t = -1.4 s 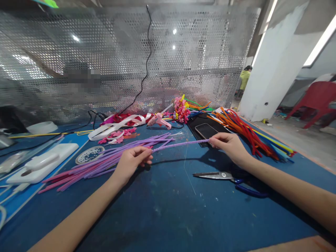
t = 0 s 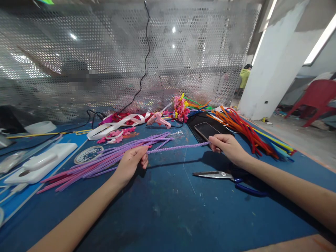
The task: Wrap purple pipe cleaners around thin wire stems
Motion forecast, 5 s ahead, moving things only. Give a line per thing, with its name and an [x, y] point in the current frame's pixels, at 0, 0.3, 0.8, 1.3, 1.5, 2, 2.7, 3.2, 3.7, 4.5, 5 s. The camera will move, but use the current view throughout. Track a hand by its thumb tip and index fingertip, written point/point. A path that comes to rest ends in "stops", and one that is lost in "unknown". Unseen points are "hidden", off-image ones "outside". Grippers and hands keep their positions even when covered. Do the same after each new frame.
purple pipe-cleaner-wrapped stem: [178, 147] [179, 146] [179, 143] [180, 147] [179, 147] [179, 147] [180, 143] [200, 137] [196, 140] [207, 151] [207, 151]
purple pipe cleaner: [109, 170] [109, 170] [109, 170] [109, 170] [109, 170] [109, 170] [109, 170] [109, 170] [142, 157] [151, 157] [173, 171]
left hand: [149, 147]/[144, 162] [150, 148]/[143, 162] [149, 146]/[142, 161] [151, 147]/[151, 159] [149, 146]/[151, 160] [153, 149]/[148, 161] [149, 146]/[147, 158] [152, 150]/[149, 161] [153, 155]/[154, 154] [154, 156]/[155, 159] [175, 172]/[176, 174]
right hand: [208, 138]/[213, 150] [210, 138]/[211, 149] [210, 136]/[211, 147] [208, 136]/[211, 148] [208, 137]/[211, 148] [205, 140]/[210, 150] [209, 136]/[211, 147] [208, 149]/[219, 154] [201, 156]/[213, 156] [203, 158]/[195, 156] [200, 171]/[194, 171]

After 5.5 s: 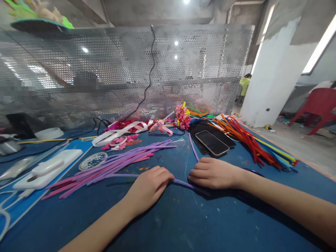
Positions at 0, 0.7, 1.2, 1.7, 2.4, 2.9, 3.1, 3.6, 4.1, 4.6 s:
purple pipe cleaner: [158, 178] [147, 176] [153, 179] [152, 177] [152, 175] [153, 176] stops
thin wire stem: [185, 172] hidden hidden hidden hidden [207, 171] [211, 170] stops
left hand: [169, 181]/[175, 183] [161, 169]/[163, 178] [171, 181]/[170, 174] [169, 180]/[172, 178] [170, 179]/[173, 181] [174, 188]/[171, 193] [172, 188]/[170, 192] [170, 189]/[170, 192] [174, 187]/[172, 193] [173, 187]/[175, 192]
right hand: [197, 182]/[190, 181] [165, 174]/[162, 172] [180, 172]/[176, 174] [181, 175]/[178, 178] [180, 180]/[179, 183] [179, 187]/[179, 190] [178, 186]/[180, 190] stops

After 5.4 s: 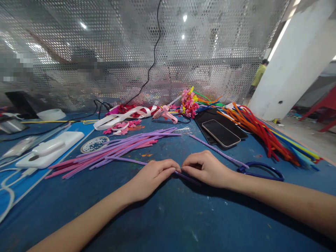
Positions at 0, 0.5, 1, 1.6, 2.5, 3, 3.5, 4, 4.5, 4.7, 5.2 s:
purple pipe cleaner: [155, 166] [154, 165] [153, 165] [152, 166] [152, 165] [156, 167] [157, 167] [152, 165] [154, 93] [200, 74] [223, 138]
thin wire stem: hidden hidden hidden hidden hidden hidden hidden hidden [222, 115] [214, 132] [191, 146]
left hand: [175, 169]/[182, 175] [173, 171]/[175, 172] [174, 171]/[174, 174] [176, 174]/[173, 176] [178, 171]/[176, 172] [155, 144]/[157, 146] [173, 162]/[176, 166] [186, 181]/[191, 178] [170, 102]/[173, 101] [150, 75]/[146, 73] [188, 138]/[184, 139]
right hand: [184, 169]/[184, 175] [183, 171]/[182, 175] [183, 170]/[183, 177] [183, 172]/[181, 179] [183, 169]/[182, 175] [195, 153]/[188, 146] [189, 147]/[184, 147] [218, 116]/[212, 106] [224, 118]/[212, 108] [223, 135]/[212, 130] [197, 149]/[192, 153]

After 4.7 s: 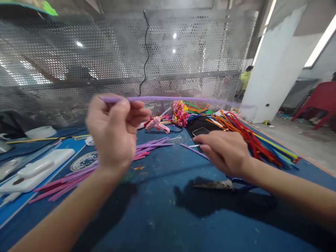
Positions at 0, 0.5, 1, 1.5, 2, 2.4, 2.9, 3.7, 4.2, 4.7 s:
purple pipe cleaner: [176, 99] [208, 148] [242, 113] [239, 119] [209, 138] [205, 140] [203, 139] [243, 125] [244, 114] [246, 122]
thin wire stem: [194, 146] [180, 158] hidden hidden hidden hidden hidden hidden [246, 155] [241, 153]
left hand: [132, 103]/[129, 103] [176, 150]/[172, 151] [183, 157]/[183, 154] [185, 161]/[178, 158] [183, 165]/[181, 163] [176, 166]/[185, 166] [177, 164]/[183, 163] [177, 161]/[185, 157] [177, 166]/[186, 160] [180, 159]/[184, 158]
right hand: [201, 148]/[193, 144] [185, 160]/[181, 164] [186, 157]/[182, 158] [185, 156]/[184, 156] [183, 160]/[187, 161] [185, 163]/[187, 164] [185, 161]/[186, 161] [186, 152]/[186, 155] [189, 153]/[188, 153] [187, 156]/[186, 158]

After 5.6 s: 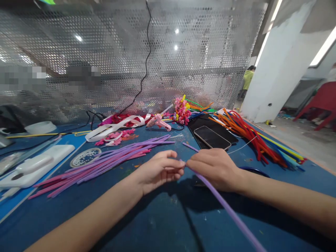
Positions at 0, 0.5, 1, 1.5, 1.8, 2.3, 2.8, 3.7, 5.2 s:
purple pipe cleaner: [222, 200] [221, 126] [207, 129] [236, 158] [253, 176] [255, 164] [247, 147] [208, 201] [236, 188]
thin wire stem: [239, 148] [234, 154] [231, 160] [231, 159] [232, 159] hidden hidden [230, 149] [225, 157]
left hand: [185, 165]/[178, 158] [185, 159]/[184, 167] [184, 165]/[181, 167] [185, 157]/[182, 169] [184, 157]/[179, 169] [184, 161]/[184, 163] [185, 166]/[183, 167] [186, 165]/[181, 176] [184, 164]/[181, 170]
right hand: [193, 169]/[188, 172] [188, 160]/[185, 164] [186, 163]/[186, 165] [186, 161]/[185, 164] [187, 162]/[186, 164] [189, 159]/[187, 162] [189, 161]/[187, 166] [191, 169]/[187, 171] [190, 165]/[186, 168]

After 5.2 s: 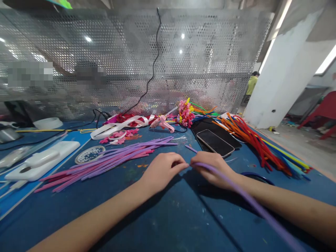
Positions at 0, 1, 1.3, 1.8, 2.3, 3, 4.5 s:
purple pipe cleaner: [242, 192] [222, 211] [252, 162] [208, 205] [206, 204] [206, 207] [202, 197]
thin wire stem: [230, 160] [236, 154] [234, 156] [232, 158] [235, 164] [228, 161] [234, 158]
left hand: [189, 166]/[185, 172] [194, 181]/[188, 189] [186, 165]/[184, 165] [189, 170]/[184, 180] [190, 168]/[191, 165] [190, 168]/[190, 170] unknown
right hand: [195, 166]/[191, 169] [202, 185]/[195, 182] [194, 164]/[191, 167] [196, 172]/[192, 174] [193, 167]/[191, 169] [196, 170]/[191, 173] [195, 166]/[192, 167]

